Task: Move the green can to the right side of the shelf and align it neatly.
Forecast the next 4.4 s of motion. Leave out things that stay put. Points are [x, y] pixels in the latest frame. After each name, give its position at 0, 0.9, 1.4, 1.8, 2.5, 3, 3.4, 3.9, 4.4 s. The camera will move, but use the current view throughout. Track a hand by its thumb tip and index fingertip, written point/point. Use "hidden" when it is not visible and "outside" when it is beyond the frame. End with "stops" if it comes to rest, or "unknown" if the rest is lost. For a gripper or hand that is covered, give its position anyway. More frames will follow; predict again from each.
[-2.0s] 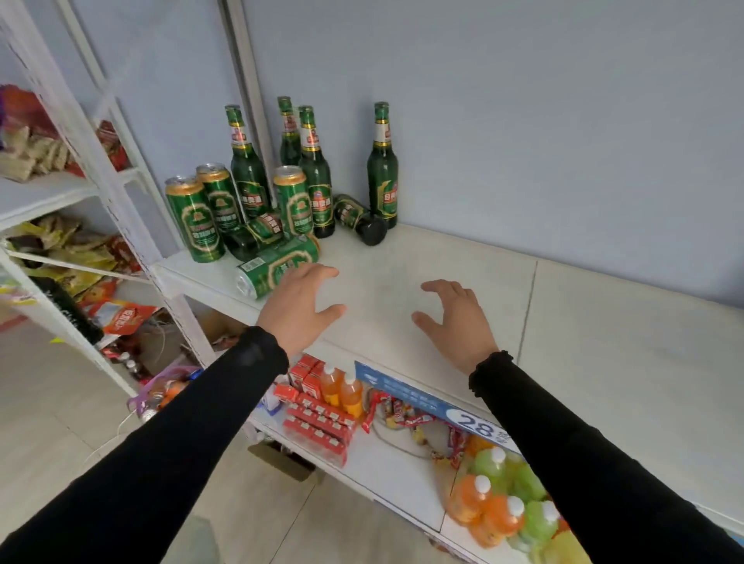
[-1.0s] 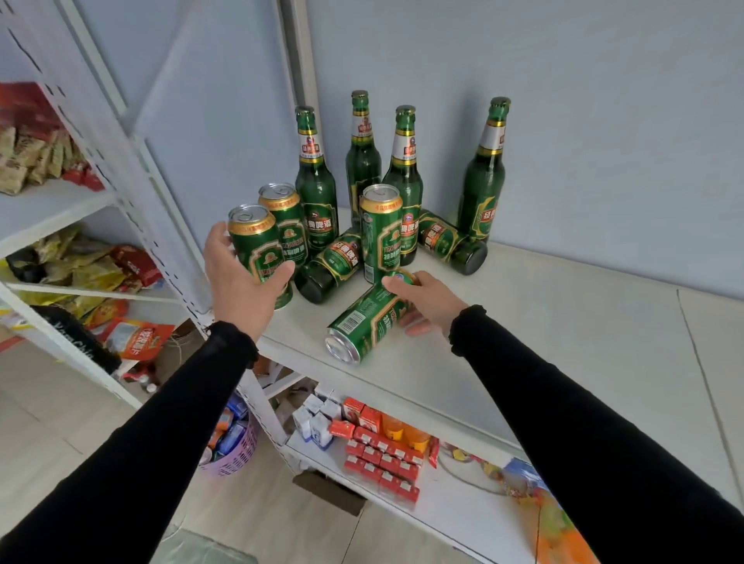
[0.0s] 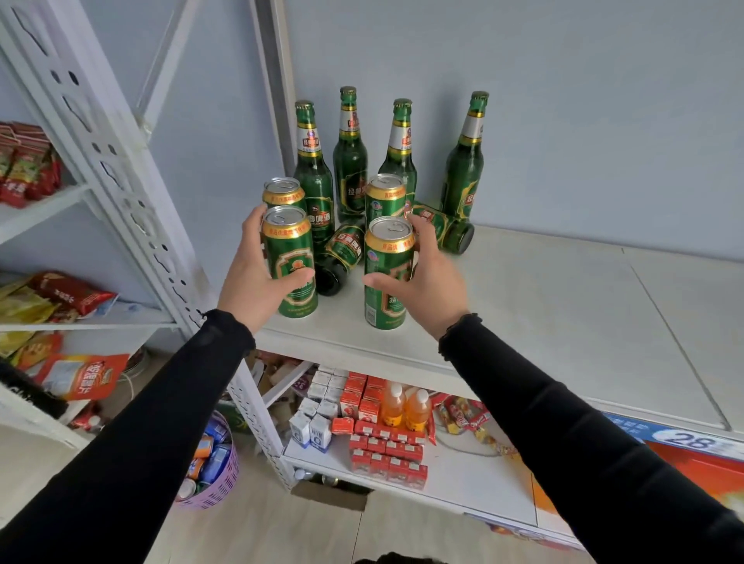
green beer can: [291, 262] [444, 273] outside outside outside outside outside outside outside
green beer can: [388, 273] [539, 292] outside outside outside outside outside outside outside
left hand: [313, 273]/[272, 210] [470, 293]/[439, 218] outside outside outside outside outside outside [594, 354]/[566, 313]
right hand: [363, 277]/[409, 217] [506, 322]/[524, 298] outside outside outside outside outside outside [644, 351]/[635, 303]

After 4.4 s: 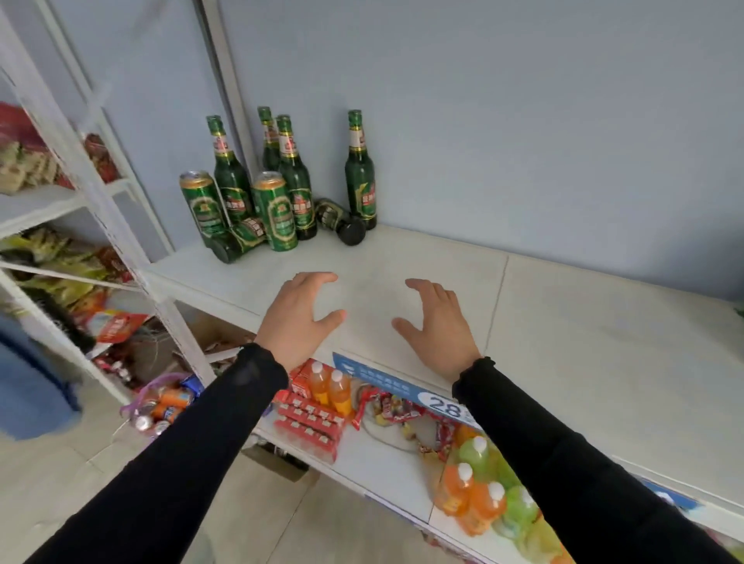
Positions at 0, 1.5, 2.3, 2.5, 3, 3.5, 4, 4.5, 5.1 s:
green beer can: [205, 208] [199, 204] [420, 248] [534, 292] outside outside outside outside outside
green beer can: [276, 212] [271, 213] [488, 277] [619, 336] outside outside outside stops
left hand: [342, 310]/[334, 277] [205, 208]/[184, 171] [424, 260]/[418, 198] [544, 309]/[540, 236] outside outside outside outside [508, 364]/[503, 324]
right hand: [397, 317]/[408, 280] [254, 233]/[285, 220] [457, 299]/[502, 289] [578, 356]/[637, 347] outside outside outside outside [601, 392]/[609, 356]

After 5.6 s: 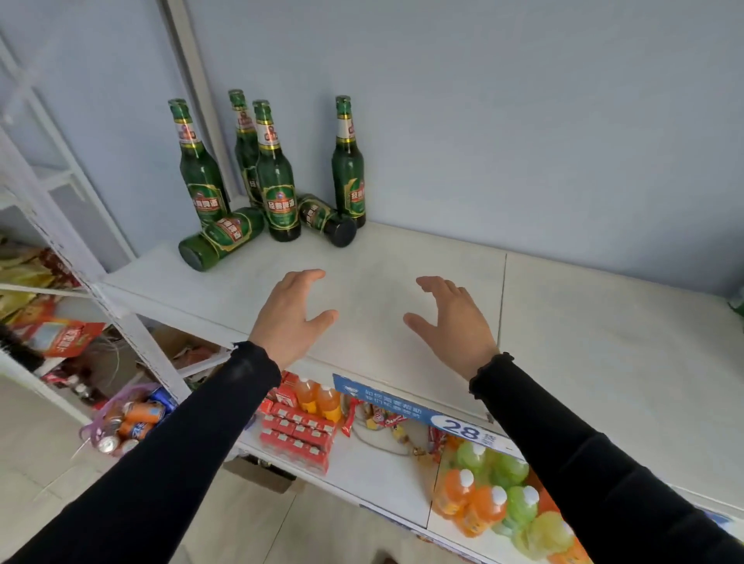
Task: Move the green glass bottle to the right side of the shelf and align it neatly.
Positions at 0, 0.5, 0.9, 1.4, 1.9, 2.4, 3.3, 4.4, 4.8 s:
green glass beer bottle: [274, 178] [274, 178] [275, 175] [277, 175] [400, 200] [610, 239] [624, 219] [605, 242] [605, 242]
green glass beer bottle: [348, 167] [348, 167] [346, 162] [357, 170] [483, 201] [724, 250] [698, 221] [658, 251] [658, 251]
left hand: [333, 310]/[323, 272] [285, 223]/[263, 185] [284, 188]/[254, 143] [289, 187]/[276, 155] [413, 211]/[405, 174] [643, 256]/[624, 213] [651, 240]/[646, 196] [410, 283]/[396, 248] [263, 259]/[254, 225]
right hand: [408, 312]/[419, 279] [355, 211]/[373, 191] [342, 199]/[364, 181] [347, 205]/[369, 190] [460, 239]/[487, 227] [668, 288]/[704, 276] [641, 257]/[683, 243] [454, 296]/[461, 264] [331, 264]/[346, 237]

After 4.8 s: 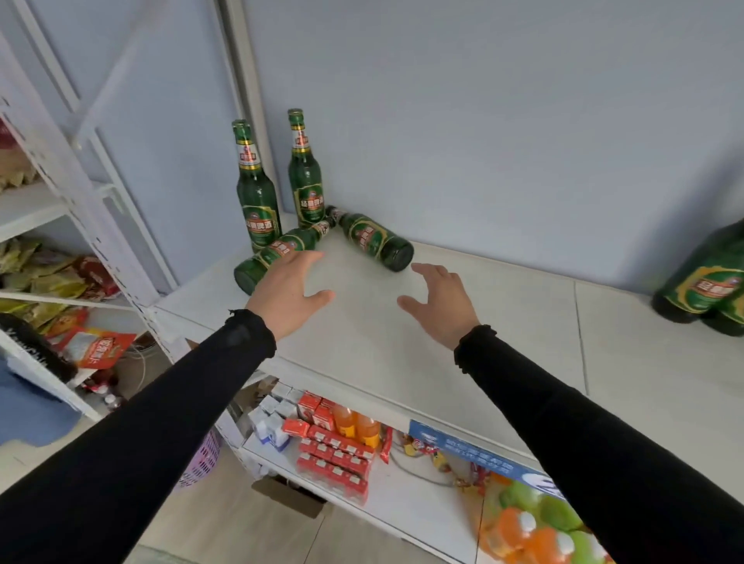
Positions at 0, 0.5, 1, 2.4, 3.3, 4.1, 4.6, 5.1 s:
green glass beer bottle: [279, 252] [293, 244] [296, 252] [493, 253] outside outside outside outside
green glass beer bottle: [372, 237] [368, 236] [370, 241] [583, 289] outside outside outside outside
left hand: [331, 290]/[319, 253] [297, 259]/[281, 239] [321, 256]/[287, 244] [514, 278]/[499, 229] outside outside [643, 358]/[622, 313] [361, 323]/[350, 289]
right hand: [402, 297]/[414, 266] [381, 246]/[390, 227] [362, 254]/[387, 245] [538, 328]/[581, 308] outside outside [712, 385]/[711, 360] [437, 316]/[440, 300]

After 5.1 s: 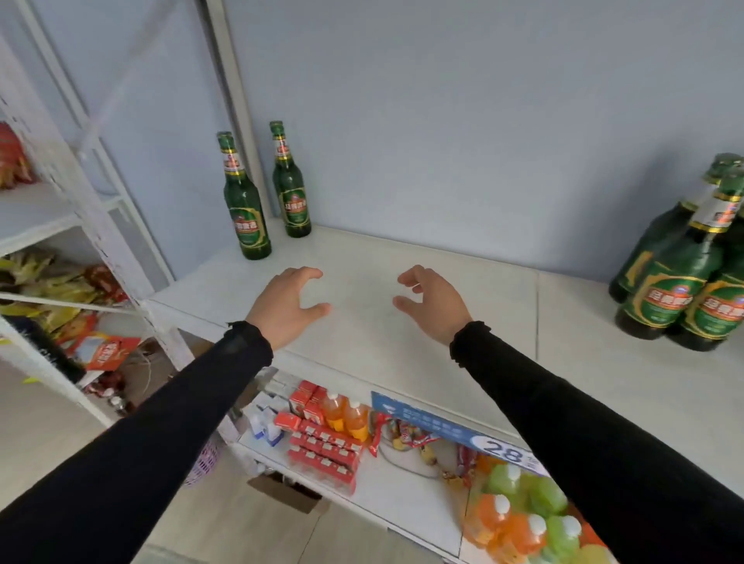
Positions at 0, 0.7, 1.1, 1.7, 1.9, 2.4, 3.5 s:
green glass beer bottle: [243, 202] [243, 202] [241, 197] [253, 194] [297, 194] [534, 259] [713, 287]
green glass beer bottle: [289, 185] [289, 185] [289, 183] [318, 190] [368, 202] [647, 295] outside
left hand: [328, 305]/[319, 276] [235, 217]/[209, 178] [248, 207]/[243, 174] [263, 202]/[258, 173] [306, 205]/[304, 174] [549, 275]/[550, 228] [739, 315]/[713, 259]
right hand: [396, 298]/[400, 285] [293, 215]/[314, 193] [277, 203]/[304, 182] [301, 204]/[325, 197] [349, 216]/[375, 209] [603, 315]/[639, 304] [735, 335]/outside

